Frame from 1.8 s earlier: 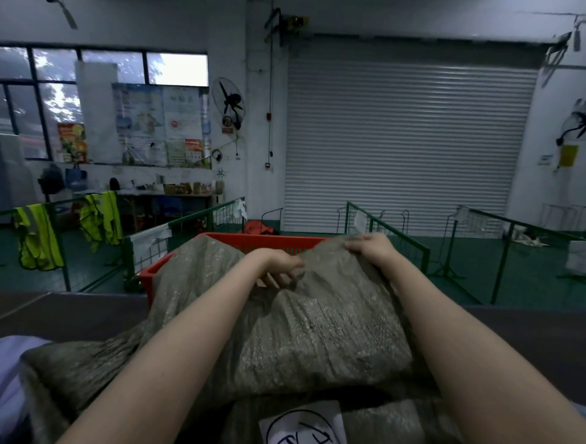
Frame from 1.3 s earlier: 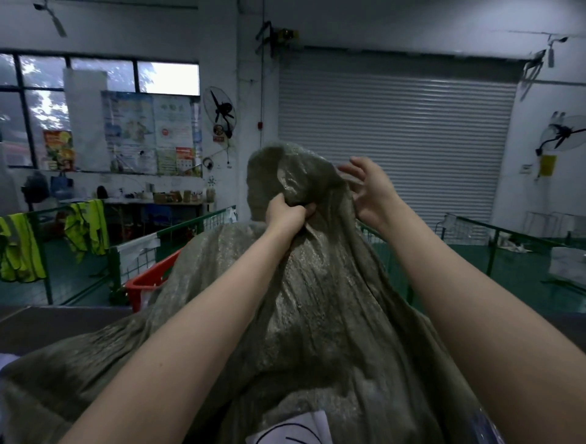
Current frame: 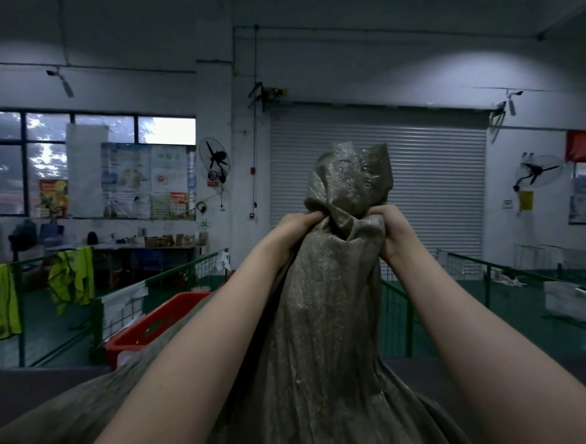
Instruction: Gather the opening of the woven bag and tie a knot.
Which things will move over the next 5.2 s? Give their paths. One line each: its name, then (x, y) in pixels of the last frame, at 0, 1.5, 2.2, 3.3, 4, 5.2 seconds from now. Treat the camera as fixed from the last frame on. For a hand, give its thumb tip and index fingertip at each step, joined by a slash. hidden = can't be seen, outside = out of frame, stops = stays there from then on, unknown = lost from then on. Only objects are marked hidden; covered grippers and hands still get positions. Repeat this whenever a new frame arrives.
gray-green woven bag: (320, 334) (302, 317) (302, 336) (292, 334) (271, 351) (262, 409)
left hand: (326, 212)/(333, 223) (290, 176)/(279, 166) (293, 196)/(275, 196) (289, 238)/(276, 213) (270, 234)/(262, 235) (264, 308)/(257, 303)
right hand: (360, 218)/(344, 209) (340, 210)/(340, 208) (340, 219)/(333, 222) (301, 209)/(300, 203) (268, 268)/(276, 253) (269, 289)/(270, 301)

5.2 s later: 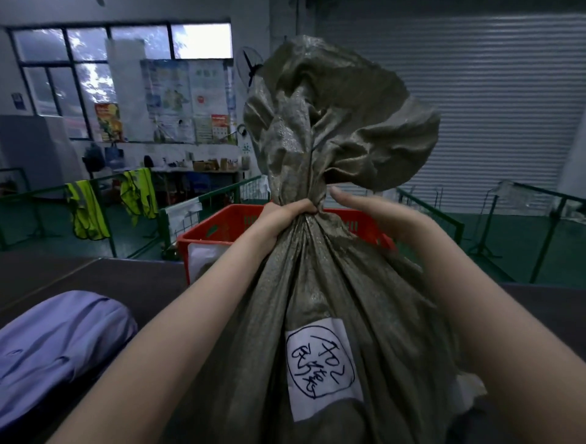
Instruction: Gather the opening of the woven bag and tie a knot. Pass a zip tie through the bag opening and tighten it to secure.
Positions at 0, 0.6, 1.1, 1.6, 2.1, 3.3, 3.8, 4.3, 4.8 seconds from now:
gray-green woven bag: (316, 288) (279, 312) (286, 354) (298, 371) (243, 376) (298, 422) (383, 411) (439, 426) (412, 428)
left hand: (317, 208)/(309, 204) (293, 234)/(254, 213) (312, 279)/(306, 263) (298, 277)/(286, 273) (301, 291)/(296, 284) (408, 389)/(379, 345) (475, 405)/(460, 354) outside/(505, 394) outside/(495, 430)
right hand: (324, 186)/(322, 203) (281, 268)/(288, 260) (267, 249)/(272, 256) (340, 286)/(355, 293) (316, 362)/(323, 383) (406, 366)/(402, 363) (473, 422)/(471, 400) outside outside

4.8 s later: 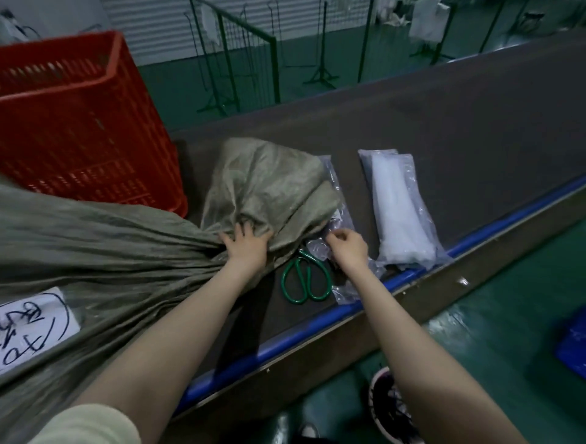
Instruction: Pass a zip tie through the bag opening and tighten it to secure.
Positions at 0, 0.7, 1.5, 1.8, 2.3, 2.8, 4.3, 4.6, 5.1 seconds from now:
gray-green woven bag: (119, 270) (88, 295) stops
black zip tie: hidden hidden (298, 235) (287, 250) (320, 257) (322, 263) (239, 268) (203, 314) (255, 300)
left hand: (266, 251)/(273, 223) (331, 276)/(338, 250) (294, 218)/(301, 222) (290, 239)/(295, 245) (317, 257)/(324, 275) (326, 280)/(330, 279) (256, 230)/(267, 238) (228, 235)/(237, 246) (241, 237)/(245, 235)
right hand: (327, 235)/(327, 235) (346, 263)/(347, 269) (317, 276)/(318, 257) (340, 285)/(340, 267) (345, 287)/(343, 264) (360, 269)/(367, 271) (335, 289)/(326, 315) (325, 280)/(327, 315) (243, 281)/(234, 288)

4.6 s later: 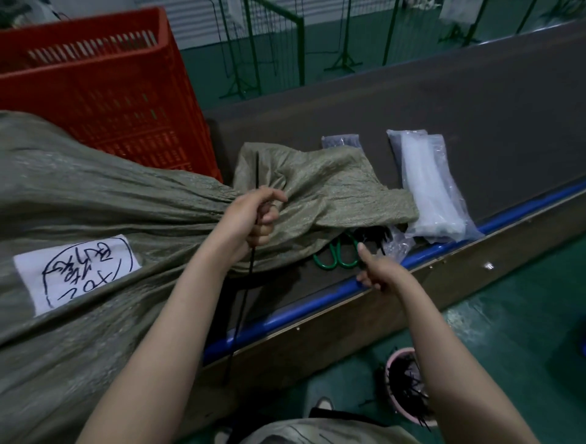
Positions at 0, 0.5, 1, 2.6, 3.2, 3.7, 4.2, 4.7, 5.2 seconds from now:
gray-green woven bag: (133, 233) (133, 233) (86, 239) (65, 246) stops
black zip tie: (250, 261) (294, 255) (284, 293) (221, 292) (188, 201) (196, 198) (207, 222) (212, 228) (213, 233)
left hand: (272, 193)/(282, 201) (283, 195)/(284, 197) (209, 233)/(209, 202) (198, 179)/(186, 176) (177, 164)/(178, 178) (201, 197)/(198, 206) (213, 178)/(214, 218) (216, 215)/(212, 223) (216, 223)/(214, 231)
right hand: (355, 247)/(356, 278) (282, 238)/(276, 243) (284, 285)/(284, 296) (209, 257)/(206, 264) (213, 254)/(207, 249) (205, 299)/(204, 276) (204, 229)/(190, 231) (205, 235)/(208, 232) (206, 239)/(206, 235)

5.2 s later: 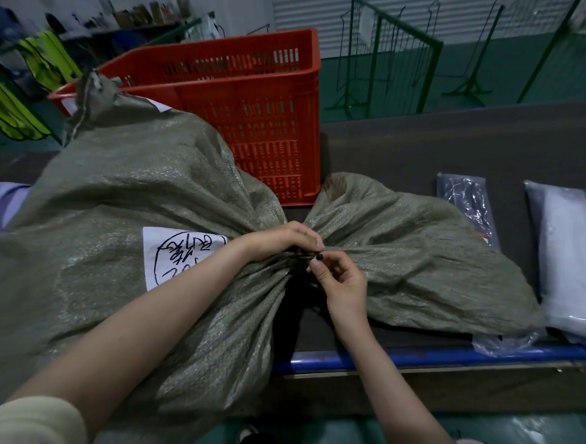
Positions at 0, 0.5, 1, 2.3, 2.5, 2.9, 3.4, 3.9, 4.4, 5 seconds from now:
gray-green woven bag: (197, 238) (197, 238) (197, 238) (197, 238) (197, 238) (194, 236) (194, 234) (196, 233) (223, 222) (228, 223)
black zip tie: (317, 256) (324, 267) (334, 272) (315, 267) (312, 272) (306, 279) (310, 281) (330, 261) stops
green-handled scissors: (443, 314) (443, 314) (443, 314) (443, 314) (443, 314) (443, 314) (443, 314) (443, 314) (443, 314) (441, 294)
left hand: (323, 248)/(322, 257) (324, 256)/(328, 261) (321, 260)/(326, 258) (296, 253)/(302, 247) (294, 256)/(301, 250) (292, 257)/(297, 253) (291, 258)/(295, 254) (311, 226)/(326, 239) (386, 289)/(393, 284) (384, 240)/(405, 206)
right hand: (310, 261)/(313, 259) (309, 261)/(315, 261) (325, 264)/(326, 280) (305, 251)/(311, 265) (310, 259)/(317, 274) (314, 269)/(323, 285) (315, 275)/(323, 291) (342, 295)/(330, 324) (416, 286)/(412, 269) (416, 306)/(444, 305)

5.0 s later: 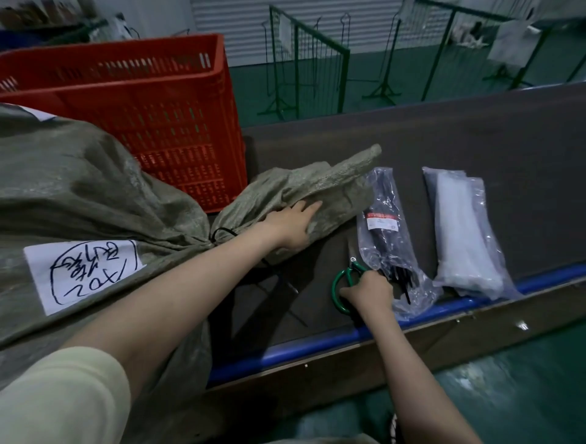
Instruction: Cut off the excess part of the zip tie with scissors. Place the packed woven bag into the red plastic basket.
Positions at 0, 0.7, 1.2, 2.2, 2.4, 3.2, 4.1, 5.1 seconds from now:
gray-green woven bag: (124, 233) (72, 273) (72, 273) (72, 273) (72, 273) (72, 273) (72, 273) outside
black zip tie: (220, 234) (220, 234) (197, 236) (207, 229) (213, 244) (216, 251) (216, 251) (206, 237)
green-handled scissors: (353, 273) (332, 229) (286, 236) (263, 237) (263, 237) (381, 224) (358, 255) (342, 261)
black zip tie tail piece: hidden hidden hidden hidden hidden (355, 251) (351, 245) (339, 240)
left hand: (303, 232)/(320, 198) (236, 193)/(264, 207) (220, 216)/(206, 215) (217, 210)/(218, 208) (216, 201)/(215, 203) (340, 285)/(329, 283) (347, 273)/(332, 271) (172, 221)/(185, 196)
right hand: (341, 288)/(366, 283) (325, 240)/(344, 246) (283, 242)/(299, 237) (260, 242)/(284, 237) (262, 243)/(286, 237) (369, 219)/(374, 243) (354, 267)/(368, 270) (193, 224)/(222, 208)

